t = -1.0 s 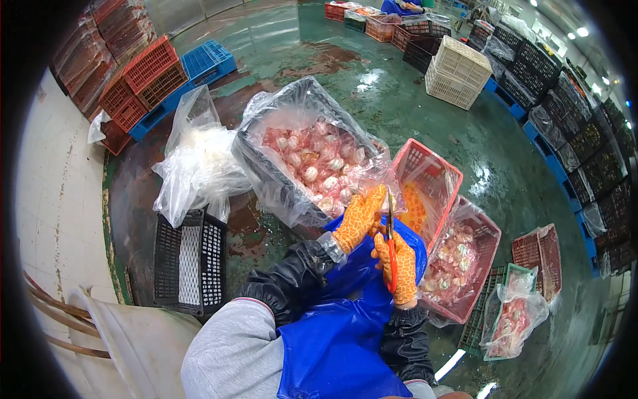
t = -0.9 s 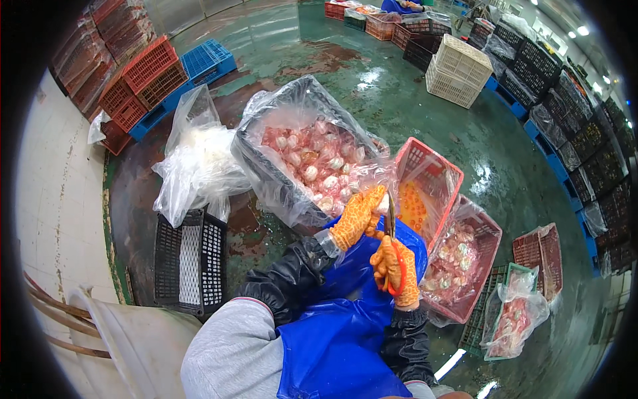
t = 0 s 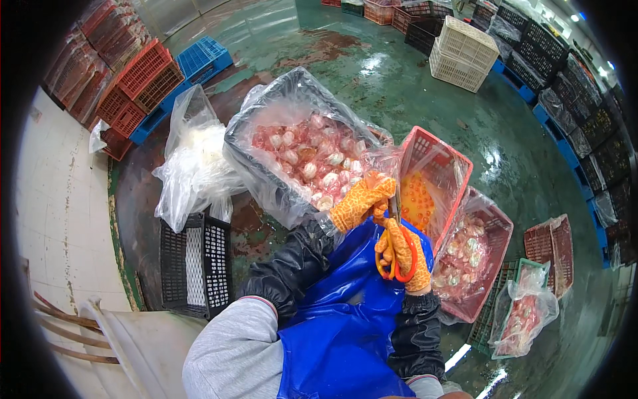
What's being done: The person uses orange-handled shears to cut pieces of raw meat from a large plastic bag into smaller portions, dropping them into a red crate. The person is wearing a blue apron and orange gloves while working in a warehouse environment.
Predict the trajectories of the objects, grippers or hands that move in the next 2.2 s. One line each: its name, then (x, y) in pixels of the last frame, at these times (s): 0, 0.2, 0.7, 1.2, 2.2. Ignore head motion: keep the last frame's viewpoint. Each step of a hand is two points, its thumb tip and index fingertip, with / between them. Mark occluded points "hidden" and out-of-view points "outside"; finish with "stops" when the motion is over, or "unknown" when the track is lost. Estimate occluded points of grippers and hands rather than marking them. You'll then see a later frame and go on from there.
orange-handled shears: (396, 237) (397, 235) (397, 238) (413, 232) (415, 233)
small clear plastic meat pouch: (383, 168) (383, 167) (386, 171) (395, 157) hidden
round orange yolk-like piece: hidden hidden (396, 190) (411, 179) hidden
left hand: (390, 185)/(389, 193) (385, 184)/(392, 190) (391, 182)/(391, 191) (396, 169)/(395, 178) (287, 130)/(273, 127)
right hand: (396, 226)/(378, 235) (406, 222)/(380, 225) (407, 222)/(377, 226) (421, 220)/(397, 219) (426, 220)/(406, 214)

